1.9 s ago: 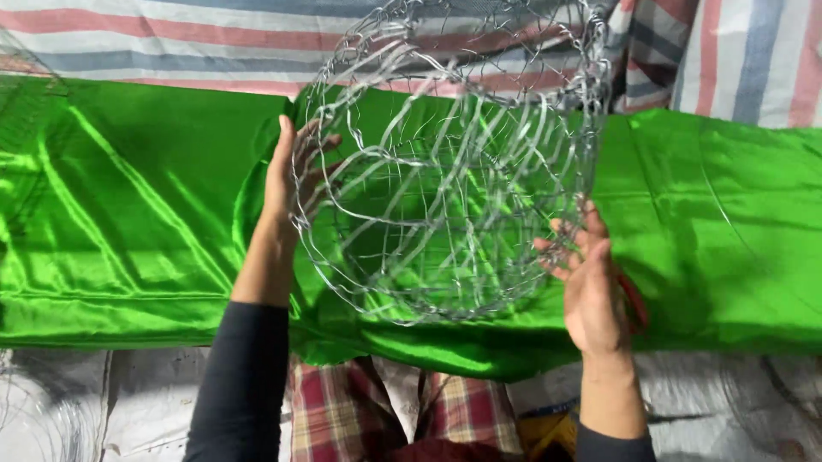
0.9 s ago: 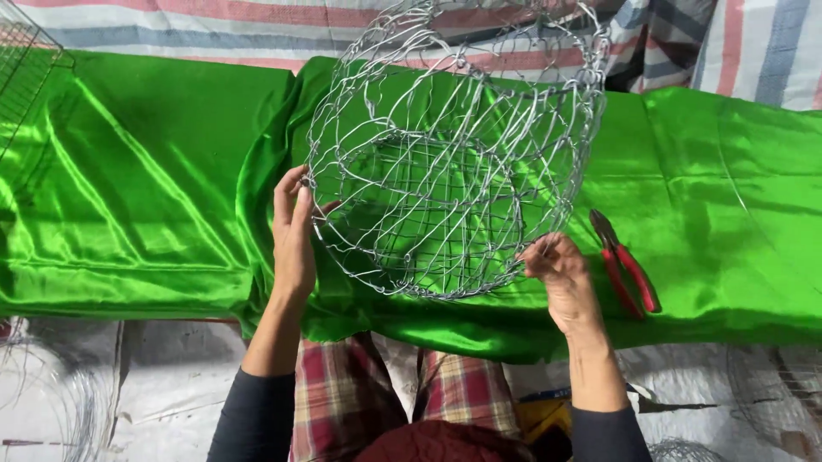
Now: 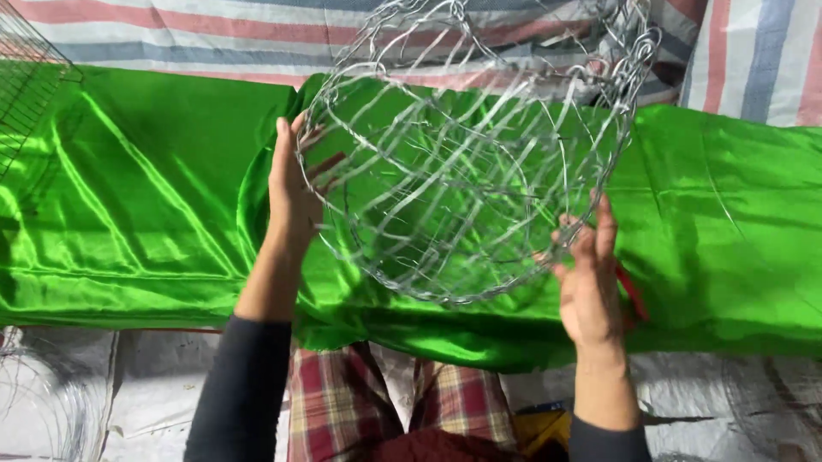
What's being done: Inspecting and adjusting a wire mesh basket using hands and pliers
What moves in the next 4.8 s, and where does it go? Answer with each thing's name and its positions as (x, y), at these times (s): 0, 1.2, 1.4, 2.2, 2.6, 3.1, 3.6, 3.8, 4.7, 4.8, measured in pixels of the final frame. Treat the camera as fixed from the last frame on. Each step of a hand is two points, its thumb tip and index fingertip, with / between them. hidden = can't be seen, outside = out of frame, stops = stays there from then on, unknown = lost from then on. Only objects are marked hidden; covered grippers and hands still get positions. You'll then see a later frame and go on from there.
silver wire mesh basket: (469, 148) (473, 162) (472, 160) (469, 161) (470, 162) (468, 164) (473, 159) (463, 166) (461, 157) (461, 157)
left hand: (278, 125)/(303, 113) (440, 295)/(419, 275) (442, 298)/(421, 278) (438, 296)/(419, 284) (437, 295)/(420, 285) (438, 294)/(420, 284) (329, 226)/(313, 202) (311, 181)/(311, 168) (381, 272)/(354, 242) (410, 297)/(386, 264)
right hand: (586, 231)/(593, 198) (487, 279)/(543, 256) (491, 277)/(543, 256) (529, 278)/(548, 262) (502, 282)/(515, 270) (499, 272)/(519, 281) (623, 196)/(608, 185) (621, 172)/(575, 152) (521, 279)/(577, 231) (522, 284)/(559, 251)

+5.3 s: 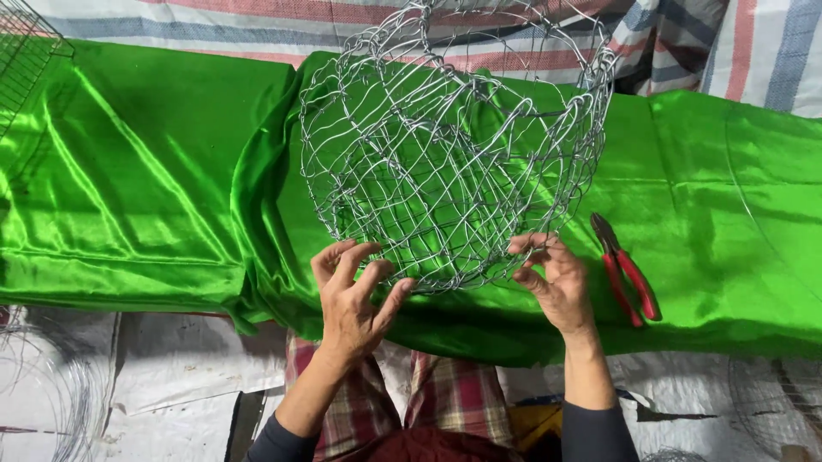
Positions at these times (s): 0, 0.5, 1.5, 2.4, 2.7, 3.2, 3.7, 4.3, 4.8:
silver wire mesh basket: (455, 145) (447, 146) (457, 136) (442, 134) (462, 132) (464, 136) (457, 129) (459, 123) (464, 121)
left hand: (412, 279)/(392, 270) (409, 278)/(390, 276) (333, 204)/(314, 175) (312, 183)/(277, 143) (349, 101)/(333, 47) (367, 107)/(355, 52) (321, 227)/(295, 188) (363, 251)/(333, 207) (382, 245)/(332, 210)
right hand: (510, 270)/(522, 240) (509, 259)/(522, 262) (542, 232)/(551, 204) (521, 235)/(568, 200) (509, 233)/(575, 200) (524, 231)/(561, 200) (492, 288)/(517, 266) (414, 281)/(439, 254) (424, 264)/(431, 271)

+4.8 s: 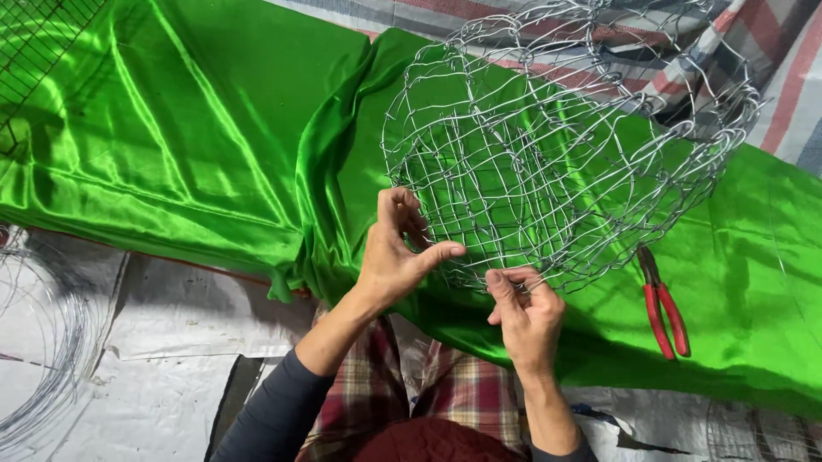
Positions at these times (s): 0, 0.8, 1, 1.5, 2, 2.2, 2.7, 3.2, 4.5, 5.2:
silver wire mesh basket: (559, 144) (560, 141) (557, 141) (556, 140) (547, 155) (553, 152) (572, 157) (541, 169) (524, 158) (535, 161)
left hand: (463, 249)/(415, 206) (434, 234)/(422, 199) (424, 222)/(428, 200) (430, 214)/(431, 204) (354, 118)/(376, 109) (381, 123)/(387, 112) (384, 111)/(401, 113) (419, 64)/(430, 88) (466, 315)/(444, 269) (479, 313)/(474, 295)
right hand: (492, 273)/(494, 280) (480, 285)/(503, 274) (468, 281)/(506, 273) (483, 292)/(518, 281) (656, 241)/(649, 208) (660, 243)/(644, 201) (647, 251)/(688, 200) (589, 296)/(638, 249) (584, 290)/(618, 260) (531, 287)/(630, 245)

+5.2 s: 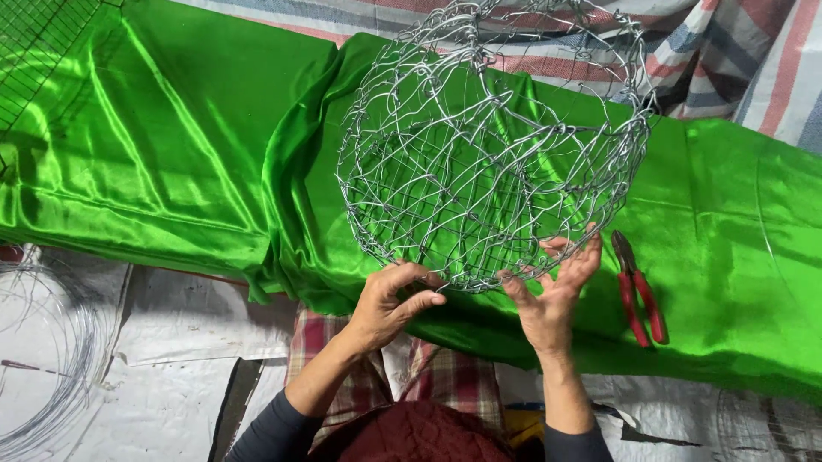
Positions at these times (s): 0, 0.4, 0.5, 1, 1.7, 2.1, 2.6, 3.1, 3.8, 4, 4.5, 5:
silver wire mesh basket: (493, 148) (489, 145) (492, 144) (490, 140) (488, 135) (493, 142) (498, 155) (514, 139) (500, 153) (500, 153) (500, 148) (498, 145)
left hand: (443, 300)/(440, 283) (446, 297)/(434, 288) (445, 298)/(433, 289) (442, 296)/(430, 287) (443, 292)/(429, 287) (417, 289)/(409, 257) (338, 159)/(342, 135) (351, 53)/(390, 61) (338, 172)/(335, 158) (369, 262)/(357, 250) (402, 267)/(401, 253) (391, 253)/(395, 236)
right hand: (494, 273)/(594, 228) (497, 276)/(588, 246) (492, 293)/(561, 268) (433, 289)/(461, 285) (437, 278)/(455, 294) (477, 293)/(493, 288) (635, 210)/(610, 183) (590, 309)/(628, 248) (520, 330)/(575, 305) (491, 324)/(520, 299) (469, 303)/(476, 298) (470, 293)/(479, 303)

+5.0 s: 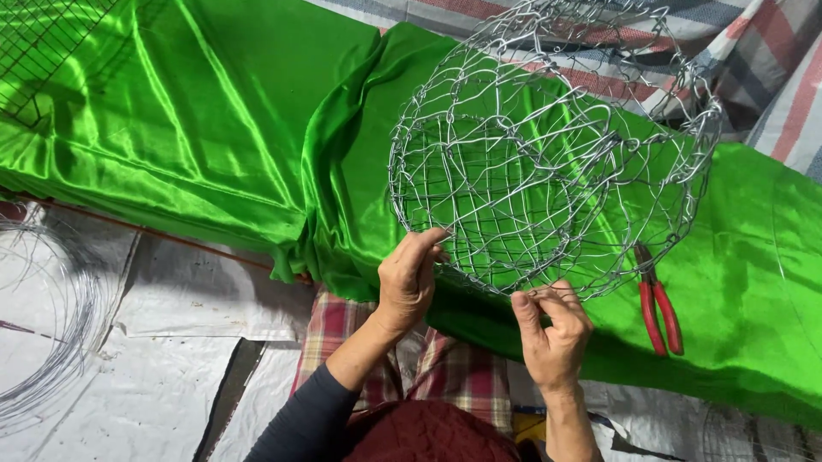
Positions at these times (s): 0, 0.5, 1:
left hand: (435, 248)/(445, 232) (435, 251)/(425, 227) (434, 247)/(416, 208)

